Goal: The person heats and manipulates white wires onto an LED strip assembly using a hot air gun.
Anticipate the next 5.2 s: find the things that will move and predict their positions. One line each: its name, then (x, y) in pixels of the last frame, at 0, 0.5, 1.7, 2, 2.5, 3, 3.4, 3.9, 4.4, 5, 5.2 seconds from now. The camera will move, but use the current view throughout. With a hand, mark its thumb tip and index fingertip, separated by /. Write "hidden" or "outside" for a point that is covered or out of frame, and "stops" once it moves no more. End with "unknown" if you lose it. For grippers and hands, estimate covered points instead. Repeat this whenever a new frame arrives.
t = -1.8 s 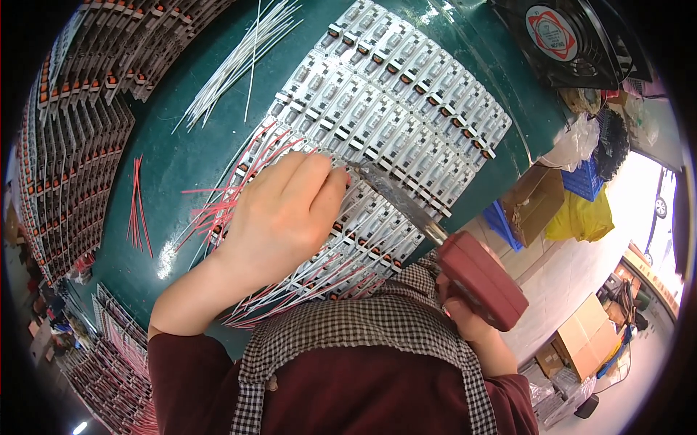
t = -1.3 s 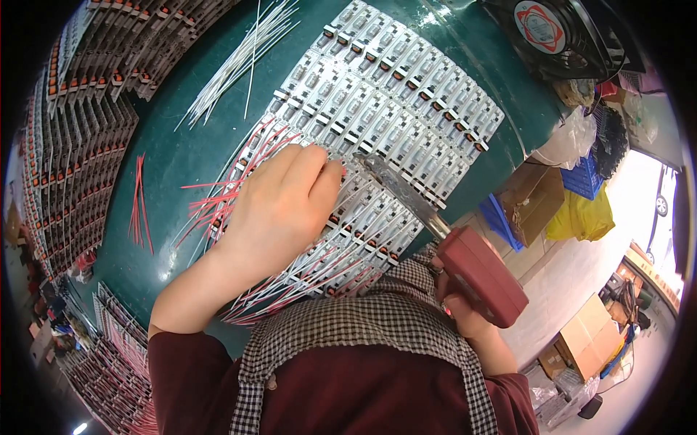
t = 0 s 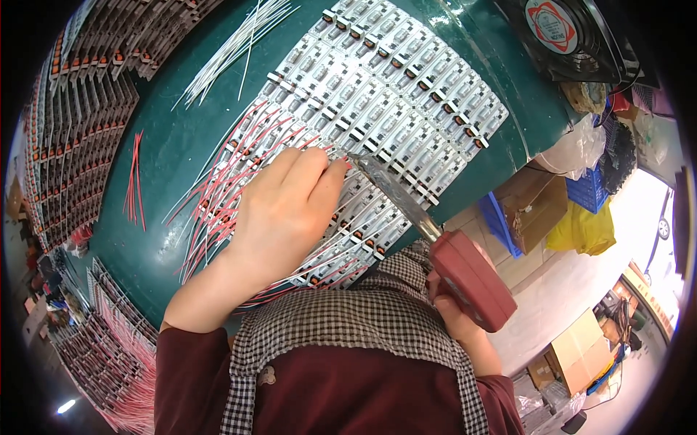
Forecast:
dark red soldering gun: (472, 278) (481, 288) (482, 291) (478, 292) (481, 294) (482, 296) (474, 299) (483, 302) (478, 306) stops
bunch of red wires: (222, 215) (223, 217) (231, 225) (239, 245) (240, 246) (248, 242) (250, 240) (256, 239) (259, 255) (263, 246) (263, 246)
left hand: (319, 188)/(337, 165) (330, 184)/(335, 167) (346, 194)/(355, 177) (349, 203)/(357, 186) (347, 204)/(356, 184) (355, 211)/(367, 193) (355, 211)/(366, 191) (357, 217)/(375, 195) (361, 218)/(380, 197) stops
right hand: (418, 299)/(446, 247) (426, 305)/(464, 249) (433, 306)/(470, 255) (433, 310)/(464, 259) (433, 310)/(466, 259) (439, 312)/(467, 262) (431, 305)/(454, 278) (442, 319)/(469, 270) (444, 308)/(459, 285) (438, 321)/(460, 277) (431, 318)/(465, 275)

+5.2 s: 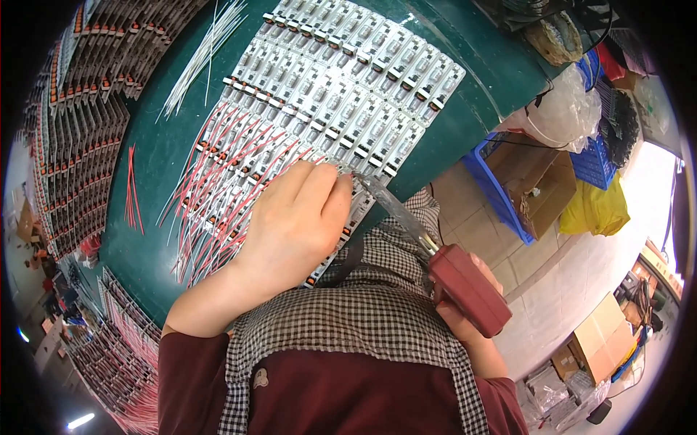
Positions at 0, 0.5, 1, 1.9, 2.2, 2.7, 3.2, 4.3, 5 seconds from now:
dark red soldering gun: (468, 288) (486, 294) (485, 292) (486, 293) (503, 289) (483, 284) (481, 292) (609, 187) (593, 216)
left hand: (332, 200)/(339, 180) (331, 201)/(339, 178) (341, 207)/(351, 189) (339, 208)/(352, 184) (357, 220)/(363, 199) (349, 207)/(365, 185) (348, 206)/(361, 182) (129, 182)/(113, 180) (139, 158)/(137, 154)
right hand: (421, 306)/(455, 258) (440, 312)/(475, 257) (441, 309)/(469, 258) (442, 311)/(465, 262) (477, 307)/(473, 269) (440, 304)/(462, 261) (432, 304)/(464, 262) (608, 194)/(599, 166) (590, 230)/(578, 199)

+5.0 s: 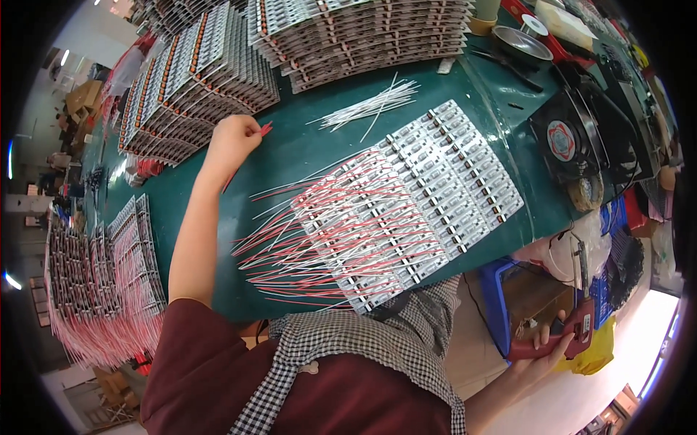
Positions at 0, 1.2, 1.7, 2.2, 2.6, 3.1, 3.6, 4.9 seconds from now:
dark red soldering gun: (578, 325) (483, 375) (479, 373) (481, 372) (499, 361) (500, 359) (502, 368) (524, 314)
bunch of white wires: (366, 104) (366, 104) (366, 104) (366, 104) (366, 104) (366, 104) (366, 104) (382, 94)
single red wire: (258, 138) (425, 251) (423, 253) (424, 251) (332, 209) (224, 160) (241, 138) (241, 138)
left hand: (255, 136)/(254, 132) (418, 272)/(437, 260) (422, 272)/(435, 261) (424, 270)/(433, 260) (407, 283)/(411, 273) (308, 162)/(311, 131) (381, 293)/(419, 265) (379, 98)/(376, 98)
right hand: (573, 336)/(569, 313) (440, 381)/(466, 349) (434, 378)/(464, 349) (437, 373)/(468, 347) (475, 370)/(482, 343) (478, 367)/(482, 340) (476, 374)/(494, 348) (495, 320)/(512, 298)

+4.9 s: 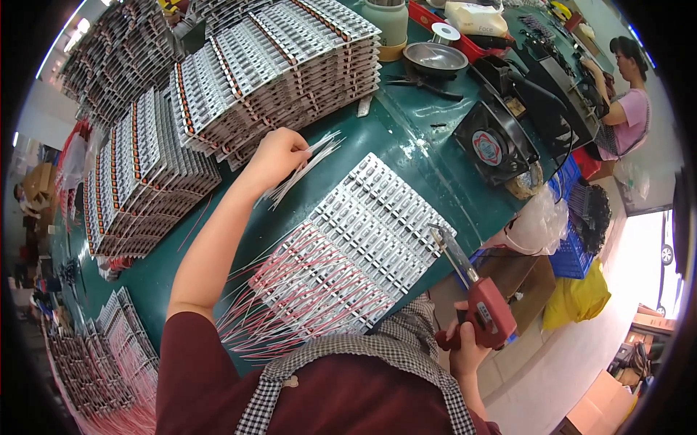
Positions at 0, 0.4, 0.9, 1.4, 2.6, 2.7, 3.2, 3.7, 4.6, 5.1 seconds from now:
dark red soldering gun: (489, 310) (490, 310) (489, 310) (493, 290) (454, 277) (454, 277) (437, 285) (427, 306) (444, 234) (432, 234)
bunch of white wires: (309, 151) (298, 146) (256, 156) (372, 313) (371, 325) (370, 325) (366, 327) (363, 317) (267, 212) (266, 216)
left hand: (307, 156)/(304, 155) (298, 151)/(298, 153) (255, 150)/(258, 143) (384, 311)/(390, 316) (409, 312)/(411, 315) (409, 311)/(411, 316) (406, 316)/(406, 318) (398, 306)/(399, 310) (324, 201)/(334, 192) (324, 205)/(332, 194)
right hand: (463, 324)/(475, 299) (463, 324)/(475, 298) (466, 323)/(479, 298) (460, 297)/(483, 267) (418, 302)/(429, 272) (416, 304)/(429, 271) (413, 305)/(429, 257) (429, 311)/(438, 275) (413, 267)/(421, 227) (401, 264)/(410, 242)

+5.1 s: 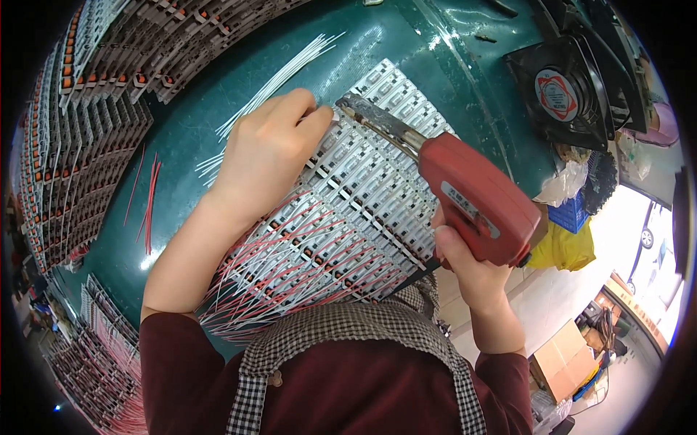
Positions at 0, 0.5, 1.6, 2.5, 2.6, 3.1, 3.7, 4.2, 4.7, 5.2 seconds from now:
dark red soldering gun: (477, 198) (488, 205) (493, 216) (486, 230) (484, 229) (498, 232) (497, 234) (493, 242) (488, 244) (498, 256)
bunch of white wires: (217, 163) (216, 164) (221, 154) (227, 175) (227, 176) (228, 179) (232, 178) (236, 179) (238, 182) (245, 187)
left hand: (308, 133)/(321, 116) (309, 133)/(322, 116) (323, 144)/(330, 130) (332, 156)/(335, 147) (332, 156)/(335, 146) (330, 159)/(334, 147) (332, 157)/(339, 144) (340, 162)/(349, 146) (338, 166)/(347, 153) (344, 176)/(361, 156)
right hand: (429, 236)/(442, 201) (436, 243)/(448, 194) (442, 255)/(451, 209) (444, 262)/(460, 211) (442, 262)/(458, 213) (448, 268)/(461, 219) (444, 268)/(462, 215) (448, 274)/(468, 216) (443, 278)/(466, 220) (455, 287)/(476, 226)

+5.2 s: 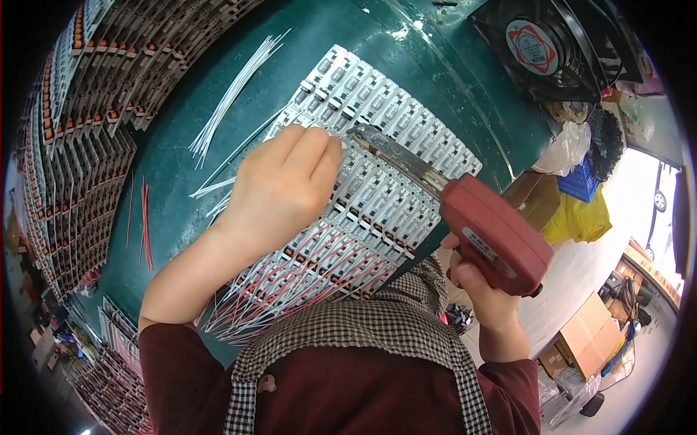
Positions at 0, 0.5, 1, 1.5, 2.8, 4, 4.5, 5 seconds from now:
dark red soldering gun: (493, 234) (490, 234) (496, 244) (495, 247) (500, 266) (500, 275) (508, 280) (499, 285)
bunch of white wires: (220, 194) (224, 192) (232, 200) (233, 201) (246, 212) (262, 221) (263, 221) hidden
left hand: (316, 169)/(328, 146) (322, 169)/(330, 150) (331, 182)/(349, 153) (332, 178)/(347, 154) (349, 190)/(362, 173) (361, 201)/(371, 191) (363, 201)/(370, 192) (373, 209)/(382, 199)
right hand: (449, 273)/(467, 203) (445, 275)/(467, 206) (450, 281)/(468, 215) (450, 283)/(470, 219) (454, 296)/(469, 245) (456, 303)/(473, 257) (457, 306)/(472, 268) (456, 309)/(474, 268)

